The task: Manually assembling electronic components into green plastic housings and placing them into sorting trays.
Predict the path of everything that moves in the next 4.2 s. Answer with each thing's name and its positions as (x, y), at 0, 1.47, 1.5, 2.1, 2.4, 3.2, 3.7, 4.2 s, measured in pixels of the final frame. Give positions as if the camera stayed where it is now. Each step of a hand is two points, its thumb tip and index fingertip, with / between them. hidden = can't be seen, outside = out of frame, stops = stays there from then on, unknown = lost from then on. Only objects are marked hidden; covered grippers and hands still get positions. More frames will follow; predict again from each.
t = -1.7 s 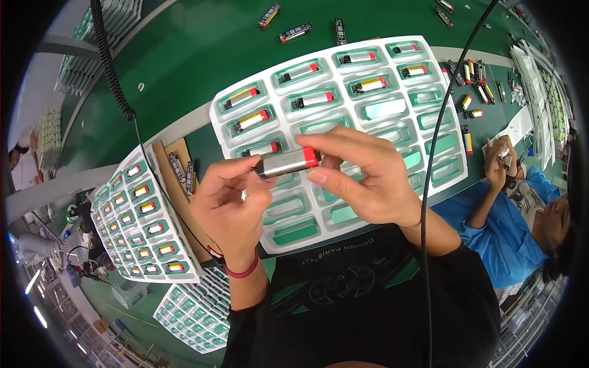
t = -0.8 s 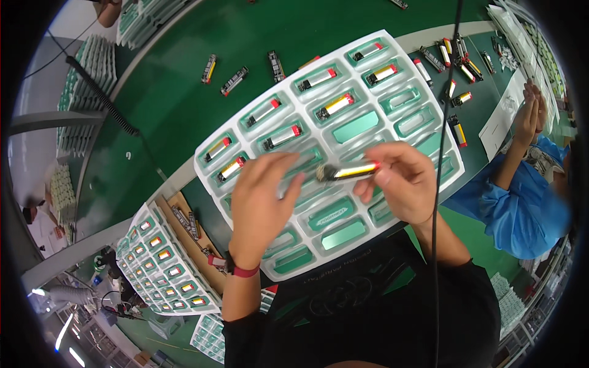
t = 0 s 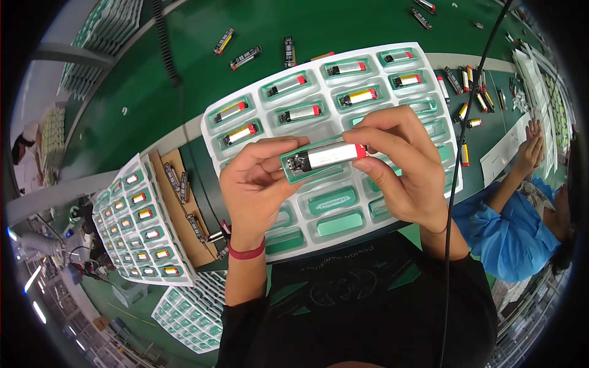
silver battery module with red cap: (327, 156) (300, 159) (302, 163) (310, 180) (307, 170) (284, 156) hidden hidden
green plastic housing: (299, 166) (306, 130) (311, 131) (298, 176) (293, 173) (289, 155) (318, 177) (316, 159)
left hand: (303, 179)/(291, 143) (307, 178)/(294, 131) (309, 181)/(297, 129) (317, 188)/(303, 157) (319, 190)/(298, 146) (285, 172)/(270, 136) (304, 188)/(304, 170) (307, 174)/(290, 146)
right hand: (358, 163)/(351, 136) (330, 165)/(326, 137) (333, 169)/(329, 139) (340, 184)/(329, 157) (338, 172)/(326, 147) (302, 154)/(311, 124) (328, 196)/(331, 164) (338, 173)/(356, 143)

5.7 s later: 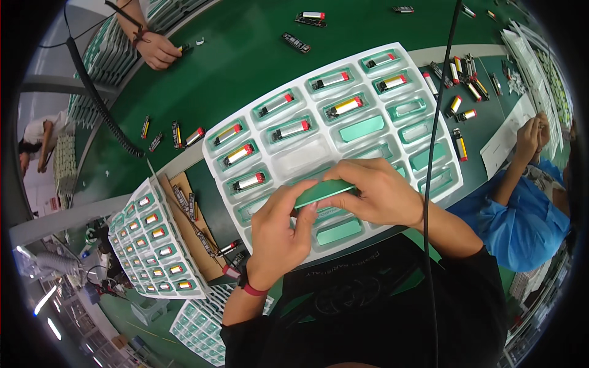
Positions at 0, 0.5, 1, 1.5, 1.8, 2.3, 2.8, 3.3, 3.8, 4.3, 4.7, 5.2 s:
silver battery module with red cap: hidden (297, 169) (291, 162) (294, 159) (295, 156) stops
green plastic housing: (324, 191) (304, 162) (292, 162) (294, 159) (295, 157) stops
silver battery module with red cap: (177, 134) (177, 134) (162, 139) (227, 191) (239, 193) (287, 187) (439, 124) (367, 141) (328, 177) (317, 170) (307, 167) hidden
green plastic housing: (362, 128) (362, 128) (362, 128) (362, 128) (362, 128) (362, 128) (372, 122) (340, 165) (315, 167) (312, 173) (307, 167) (326, 216)
left hand: (311, 203)/(311, 182) (214, 157)/(208, 138) (161, 135)/(153, 124) (210, 213)/(185, 183) (216, 209)/(201, 186) (255, 190)/(253, 175) (361, 135)/(369, 109) (343, 184)/(323, 140) (309, 193)/(290, 154) (311, 190)/(295, 156) (304, 185)/(284, 154) (311, 217)/(307, 203)
right hand: (329, 205)/(333, 183) (320, 164)/(315, 149) (315, 156)/(299, 148) (255, 204)/(235, 173) (270, 201)/(249, 173) (313, 205)/(297, 185) (460, 146)/(446, 113) (366, 159)/(387, 133) (340, 191)/(345, 161) (333, 176)/(341, 150) (317, 166)/(325, 135) (333, 214)/(335, 196)

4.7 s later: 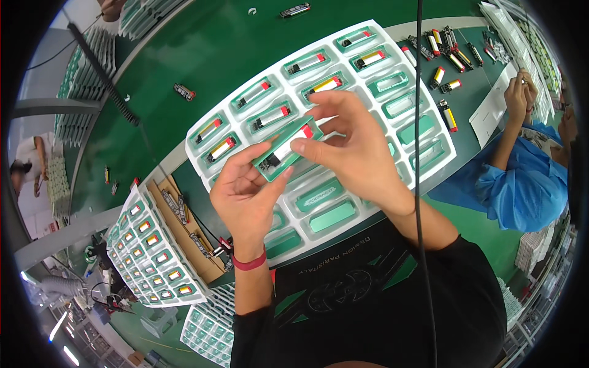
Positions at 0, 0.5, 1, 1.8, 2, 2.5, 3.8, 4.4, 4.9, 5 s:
silver battery module with red cap: (287, 148) hidden hidden hidden hidden hidden (334, 108) stops
green plastic housing: (287, 148) (310, 192) (314, 185) (297, 175) (286, 187) (361, 108) (334, 109) stops
yellow-silver battery module with red cap: (135, 182) (135, 182) (135, 182) (135, 182) (135, 182) (135, 182) (135, 182) (100, 202) (123, 156) (122, 152)
silver battery module with red cap: (295, 10) (295, 10) (295, 10) (295, 10) (295, 10) (295, 10) (295, 10) (295, 10) (117, 147) (124, 142)
yellow-silver battery module with red cap: (107, 175) (107, 175) (107, 175) (107, 175) (107, 175) (107, 175) (107, 175) (67, 198) (102, 263) (122, 263)
yellow-silver battery module with red cap: (115, 188) (115, 188) (115, 188) (115, 188) (115, 188) (115, 188) hidden hidden (111, 273) (120, 267)
left hand: (288, 169)/(263, 139) (299, 202)/(294, 188) (299, 196)/(303, 177) (284, 187)/(284, 166) (283, 192)/(281, 170) (122, 235)/(124, 240) (95, 198)/(95, 198) (98, 206)/(95, 206) (129, 272)/(127, 271) (143, 265)/(138, 260)
right hand: (299, 147)/(304, 115) (322, 197)/(321, 178) (323, 190)/(326, 177) (315, 184)/(314, 163) (314, 186)/(299, 164) (387, 111)/(378, 97) (152, 251)/(144, 244) (124, 201)/(125, 200) (141, 157)/(141, 146) (138, 155)/(143, 149)

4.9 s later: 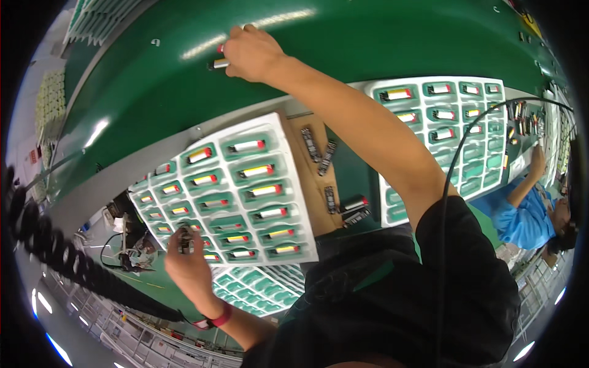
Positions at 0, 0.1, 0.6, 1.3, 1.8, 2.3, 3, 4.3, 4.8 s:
yellow-silver battery module with red cap: (219, 63) (234, 59) (341, 169) (411, 221) (457, 196) (480, 188) (466, 210) (488, 187) (503, 174)
silver battery module with red cap: (223, 48) (247, 46) (352, 158) stops
yellow-silver battery module with red cap: (186, 239) (229, 233) (329, 111) (346, 112) (346, 112) (316, 107) (318, 231) (325, 217) (325, 217)
yellow-silver battery module with red cap: (187, 247) (229, 241) (274, 204) (343, 144) (348, 121) (347, 128) stops
left hand: (196, 234)/(186, 231) (240, 227)/(225, 218) (319, 121)/(315, 106) (352, 144)/(339, 132) (347, 125)/(340, 110) (296, 109)/(293, 94) (321, 228)/(307, 229) (475, 189)/(478, 177) (496, 175)/(502, 165)
right hand: (235, 72)/(236, 59) (249, 70)/(254, 64) (348, 185)/(352, 173) (416, 237)/(401, 224) (457, 212)/(458, 195) (473, 200)/(477, 184) (461, 218)/(463, 207) (485, 193)/(495, 180) (498, 181)/(503, 167)

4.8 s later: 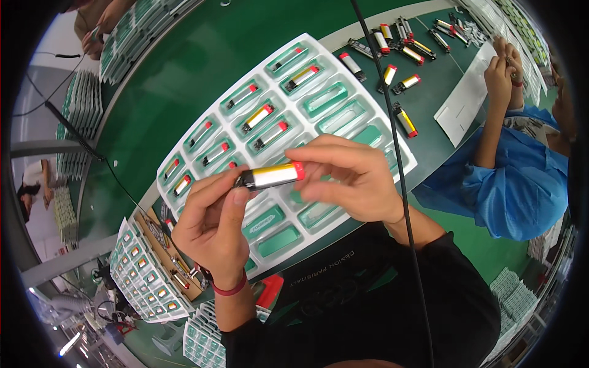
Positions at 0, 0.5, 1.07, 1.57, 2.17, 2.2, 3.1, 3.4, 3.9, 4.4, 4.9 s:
yellow-silver battery module with red cap: (271, 176) (418, 100) (410, 110) (241, 236) (207, 216) (208, 217) (217, 225) (215, 219) (214, 218) hidden hidden
green plastic housing: (325, 98) (325, 98) (292, 141) (248, 202) (255, 232) (253, 234) (228, 221) (223, 216) (221, 214) hidden hidden
left hand: (239, 190)/(228, 170) (347, 85)/(346, 80) (324, 99)/(329, 73) (246, 228)/(218, 203) (246, 244)/(234, 204) (246, 239)/(237, 200) (250, 226)/(218, 214) (250, 219)/(217, 211) (241, 219)/(211, 216) (248, 234)/(236, 213) (241, 241)/(237, 224)
right hand: (308, 186)/(291, 158) (419, 127)/(414, 96) (409, 129)/(398, 97) (290, 213)/(277, 186) (250, 203)/(237, 175) (249, 204)/(236, 179) (255, 216)/(239, 196) (246, 210)/(232, 186) (238, 204)/(235, 180) (267, 228)/(261, 206) (269, 239)/(259, 222)

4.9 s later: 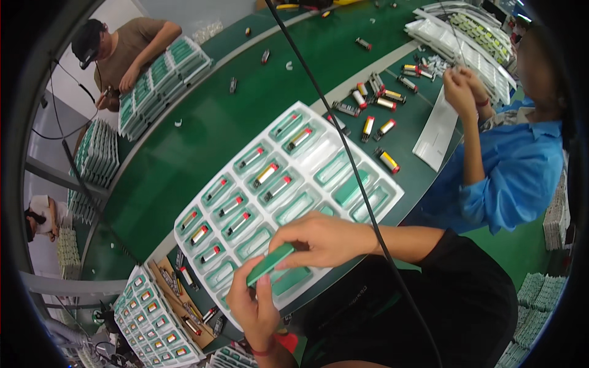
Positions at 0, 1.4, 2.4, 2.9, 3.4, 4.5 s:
green plastic housing: hidden (322, 148) (310, 155) stops
yellow-silver battery module with red cap: (179, 258) (179, 258) (172, 252) (191, 279) (201, 258) (232, 238)
left hand: (260, 274)/(256, 259) (177, 327)/(174, 319) (177, 255)/(169, 246) (200, 294)/(171, 275) (192, 273)/(180, 262) (220, 283)/(210, 269)
right hand: (286, 268)/(277, 254) (330, 140)/(323, 124) (235, 267)/(219, 255) (212, 284)/(194, 260) (228, 260)/(202, 237) (245, 243)/(236, 230)

